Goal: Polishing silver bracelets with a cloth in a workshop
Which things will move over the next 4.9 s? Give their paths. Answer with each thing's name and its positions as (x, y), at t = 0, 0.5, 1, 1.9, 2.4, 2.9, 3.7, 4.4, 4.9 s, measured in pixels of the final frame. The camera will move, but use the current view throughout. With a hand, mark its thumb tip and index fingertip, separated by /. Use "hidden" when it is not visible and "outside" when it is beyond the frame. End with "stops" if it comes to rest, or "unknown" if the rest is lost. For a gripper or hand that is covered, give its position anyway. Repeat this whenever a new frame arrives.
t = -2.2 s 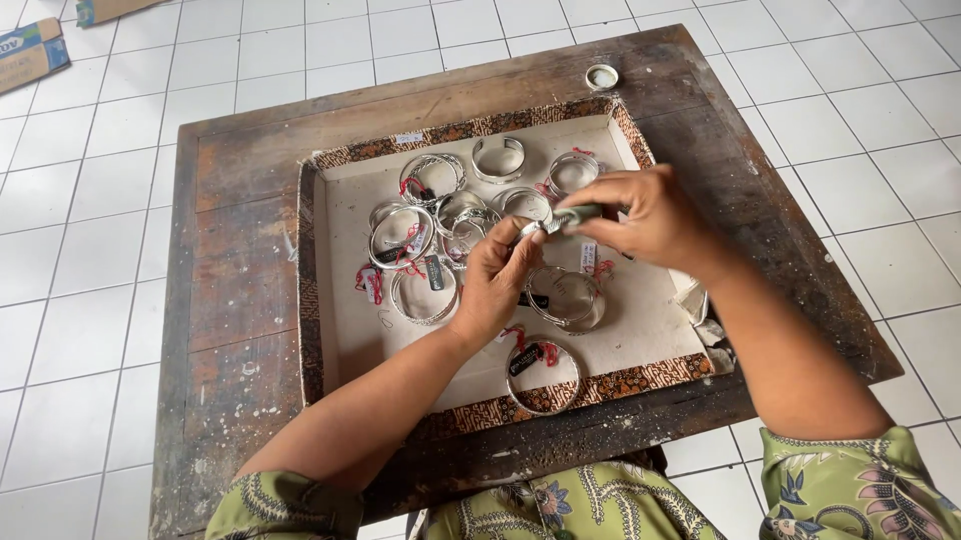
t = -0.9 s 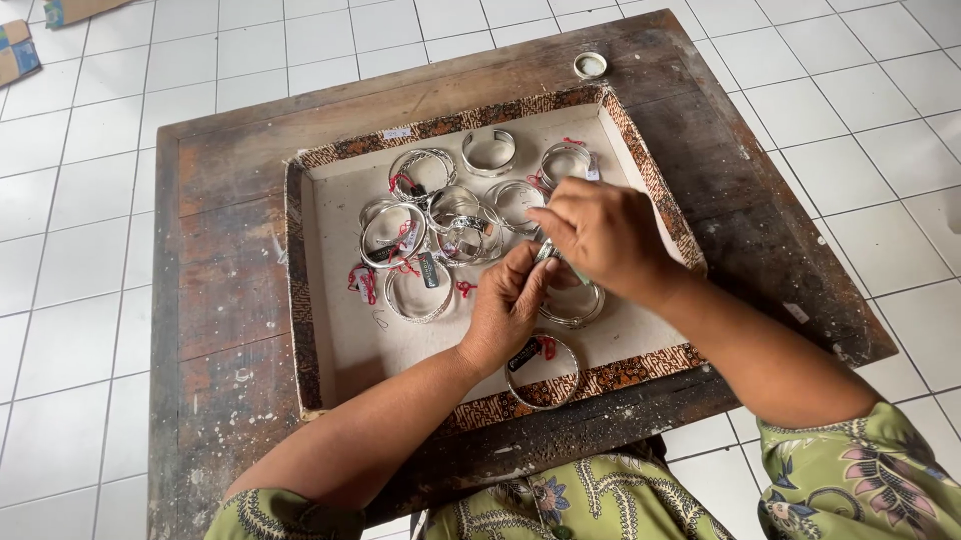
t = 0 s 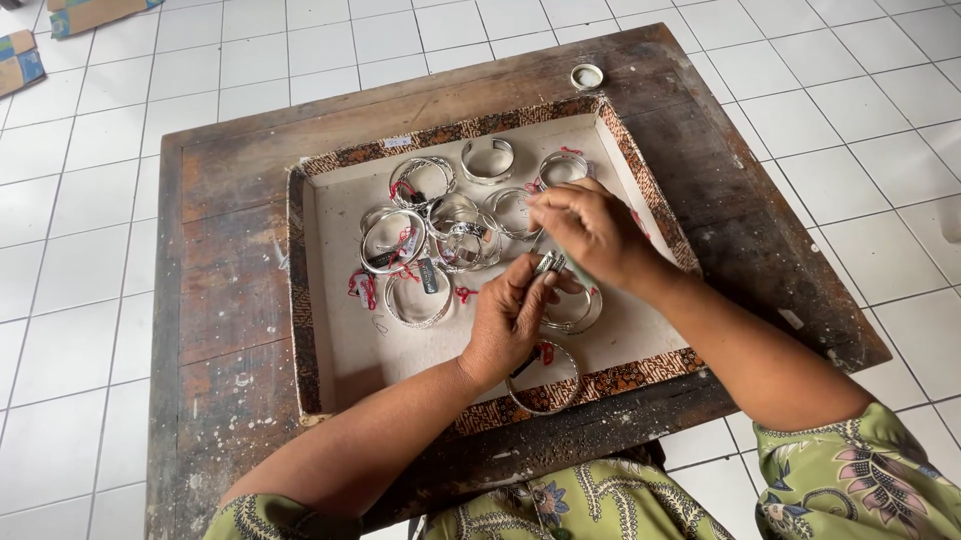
silver bangle bracelet: (550, 261) (555, 262) (548, 260) (529, 252) (533, 251) (548, 250) (549, 250) (556, 255) (554, 262)
green polishing cloth: (577, 270) (580, 266) (564, 214) (543, 231) (545, 254) (561, 249) (562, 229) (554, 198) hidden
left hand: (554, 275)/(565, 282) (556, 279)/(566, 281) (556, 276)/(567, 277) (542, 278)/(546, 278) (547, 284)/(556, 294) (561, 291)/(562, 305) (555, 290)/(562, 297) (548, 269)/(562, 269) (549, 272)/(559, 286)
right hand: (536, 205)/(539, 232) (537, 205)/(534, 221) (521, 225)/(513, 204) (534, 229)/(499, 198) (549, 210)/(502, 212) (562, 185)/(515, 192) (564, 181)/(508, 207) (542, 198)/(532, 222) (542, 209)/(516, 185)

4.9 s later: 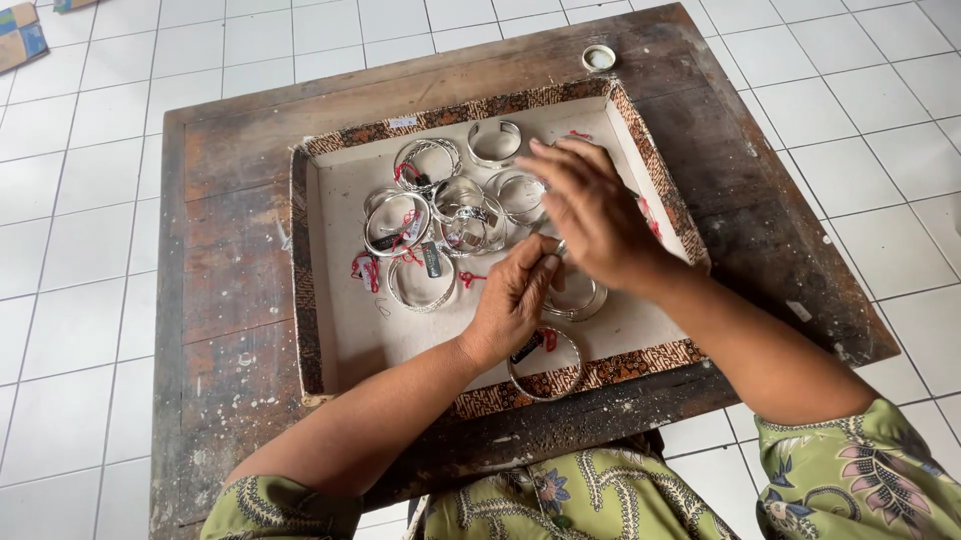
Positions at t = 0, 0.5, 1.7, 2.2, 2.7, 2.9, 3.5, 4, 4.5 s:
silver bangle bracelet: (560, 247) (552, 248) (570, 241) (562, 247) (566, 252) (567, 254) (562, 243) (545, 237) (566, 220)
green polishing cloth: hidden hidden (586, 234) (573, 232) (559, 230) (553, 230) (557, 214) (544, 218) (597, 203)
left hand: (555, 258)/(565, 271) (556, 262)/(564, 277) (562, 264)/(572, 279) (562, 267)/(573, 278) (557, 268)/(563, 281) (558, 266)/(572, 279) (551, 261)/(560, 280) (548, 246)/(533, 281) (543, 255)/(565, 269)
right hand: (550, 192)/(523, 168) (539, 203)/(522, 194) (554, 180)/(531, 202) (547, 195)/(536, 202) (519, 229)/(514, 207) (543, 194)/(525, 207) (550, 168)/(515, 195) (550, 202)/(505, 191) (586, 140)/(586, 196)

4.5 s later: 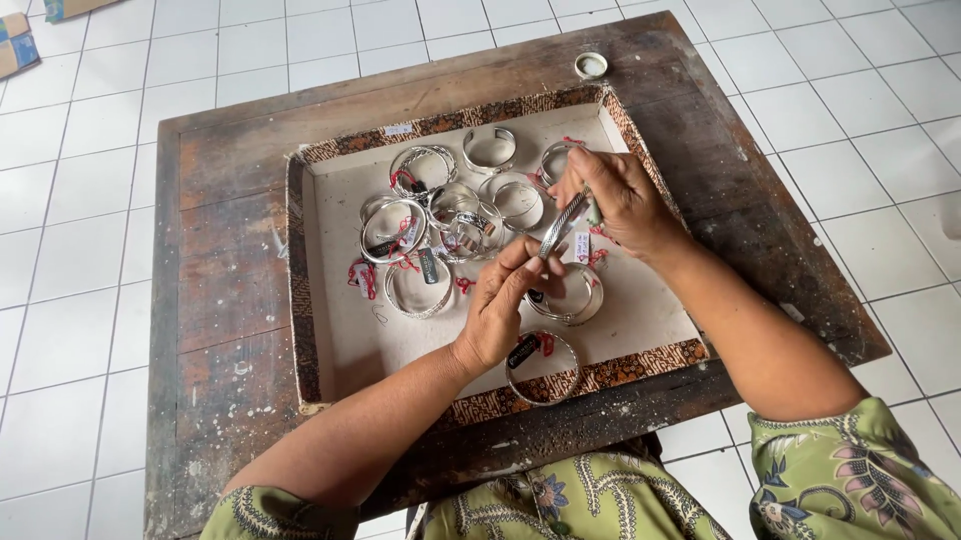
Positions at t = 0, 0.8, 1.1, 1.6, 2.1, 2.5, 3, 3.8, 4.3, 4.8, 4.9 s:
silver bangle bracelet: (562, 225) (557, 237) (555, 233) (547, 233) (553, 232) (539, 249) (561, 240) (544, 249) stops
green polishing cloth: (592, 208) (585, 220) (583, 225) (563, 232) (580, 230) (574, 229) (565, 228) hidden hidden hidden hidden
left hand: (539, 260)/(561, 274) (549, 263)/(564, 281) (541, 263)/(559, 282) (537, 262)/(553, 279) (545, 266)/(560, 282) (536, 260)/(552, 277) (543, 257)/(567, 252) (544, 256)/(555, 273) stops
right hand: (580, 147)/(581, 201) (555, 180)/(562, 222) (557, 176)/(564, 215) (545, 181)/(551, 214) (558, 179)/(561, 220) (523, 212)/(541, 221) (551, 182)/(557, 220) (526, 215)/(549, 229) (539, 208)/(555, 224) (523, 220)/(544, 243) (535, 208)/(556, 224)

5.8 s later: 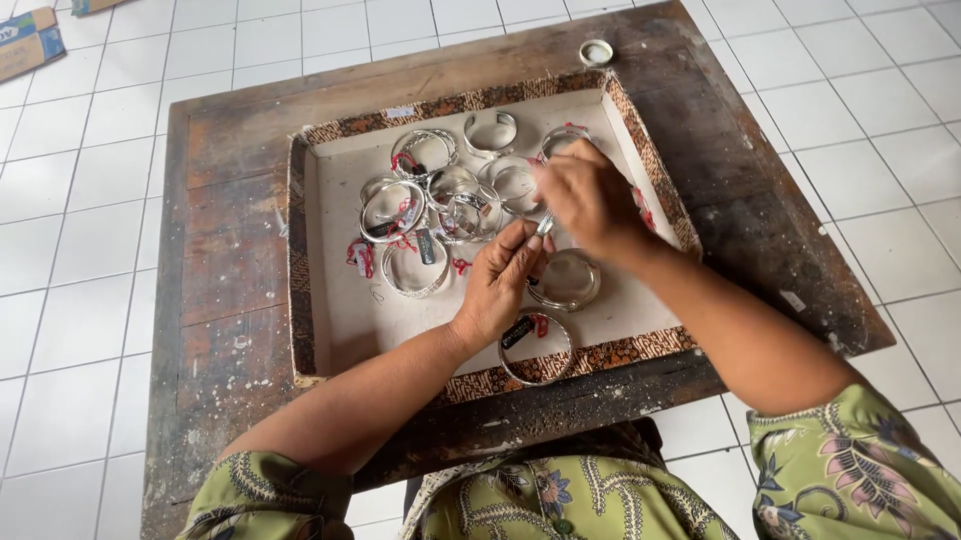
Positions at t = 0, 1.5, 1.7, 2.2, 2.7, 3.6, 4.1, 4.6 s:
silver bangle bracelet: (545, 224) (574, 228) hidden hidden hidden hidden (565, 230) (548, 220)
green polishing cloth: hidden (587, 231) hidden hidden hidden hidden hidden (565, 221)
left hand: (537, 237)/(553, 252) (559, 259)/(570, 272) (555, 256)/(562, 272) (556, 255)/(563, 274) (555, 259)/(565, 268) (548, 263)/(552, 285) (544, 246)/(557, 260) (539, 232)/(550, 244)
right hand: (545, 170)/(554, 205) (555, 175)/(534, 205) (534, 198)/(529, 205) (527, 212)/(529, 217) (521, 224)/(524, 222) (504, 230)/(518, 228) (564, 150)/(537, 181) (561, 168)/(527, 201)

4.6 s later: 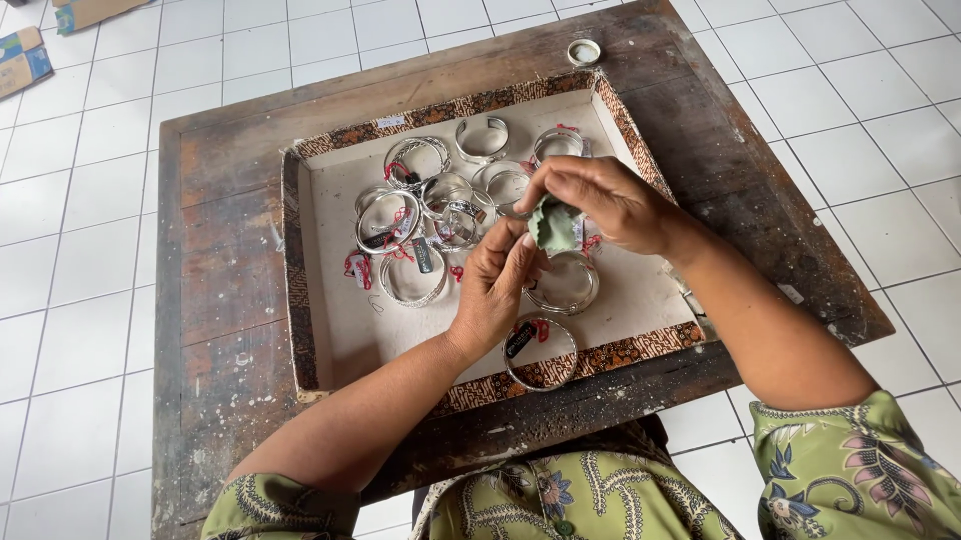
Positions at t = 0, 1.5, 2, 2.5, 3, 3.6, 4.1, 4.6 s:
silver bangle bracelet: (538, 225) (534, 215) (545, 207) (546, 208) (529, 227) (553, 187) (516, 223) (549, 202)
green polishing cloth: (554, 226) (533, 207) (539, 167) (531, 170) (539, 162) (547, 154) (504, 179) (535, 167)
left hand: (530, 237)/(542, 248) (523, 241)/(543, 263) (530, 245)/(550, 268) (542, 258)/(555, 274) (525, 244)/(548, 264) (533, 242)/(557, 256) (519, 233)/(539, 257) (508, 223)/(512, 198)
right hand: (548, 174)/(516, 208) (535, 187)/(514, 176) (564, 165)/(531, 159) (554, 163)/(527, 159) (530, 208)/(505, 198) (562, 153)/(543, 134) (514, 217)/(497, 195) (545, 160)/(538, 143)

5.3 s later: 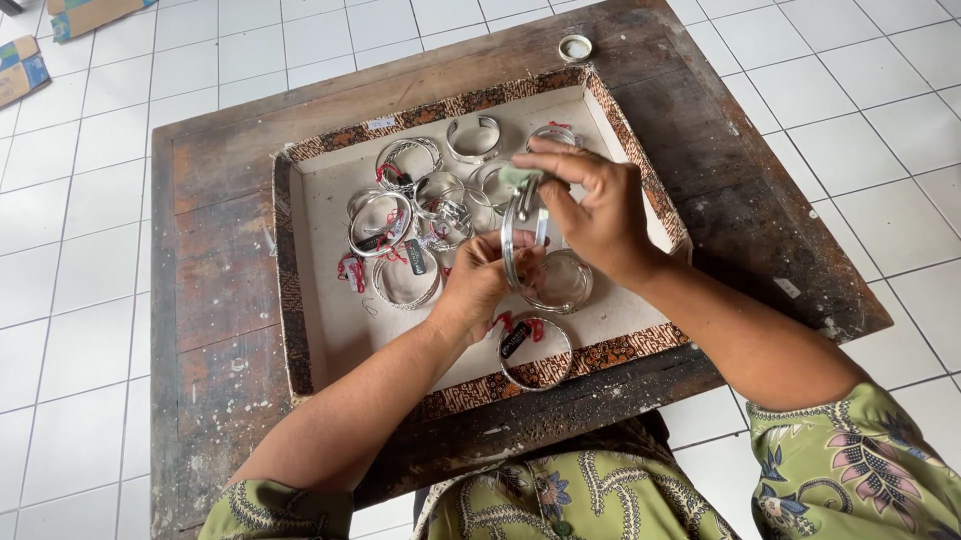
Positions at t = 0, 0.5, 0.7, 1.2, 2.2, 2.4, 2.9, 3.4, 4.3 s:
silver bangle bracelet: (524, 237) (506, 227) (512, 220) (520, 211) (505, 179) (496, 170) (501, 175) stops
green polishing cloth: (518, 179) (512, 197) (526, 176) (525, 170) (523, 185) (507, 186) (515, 181) (530, 183) (517, 194)
left hand: (541, 251)/(535, 246) (529, 238)/(531, 233) (531, 237)/(533, 233) (507, 217)/(522, 203) (534, 233)/(540, 222) (521, 224)/(527, 214) (521, 221)/(528, 217) (534, 227)/(536, 216) (526, 228)/(533, 221)
right hand: (539, 177)/(516, 167) (523, 191)/(507, 176) (538, 176)/(519, 159) (544, 169)/(515, 165) (524, 170)/(520, 176) (508, 200)/(505, 186) (522, 193)/(515, 195) (517, 185)/(528, 202) (550, 169)/(506, 183)

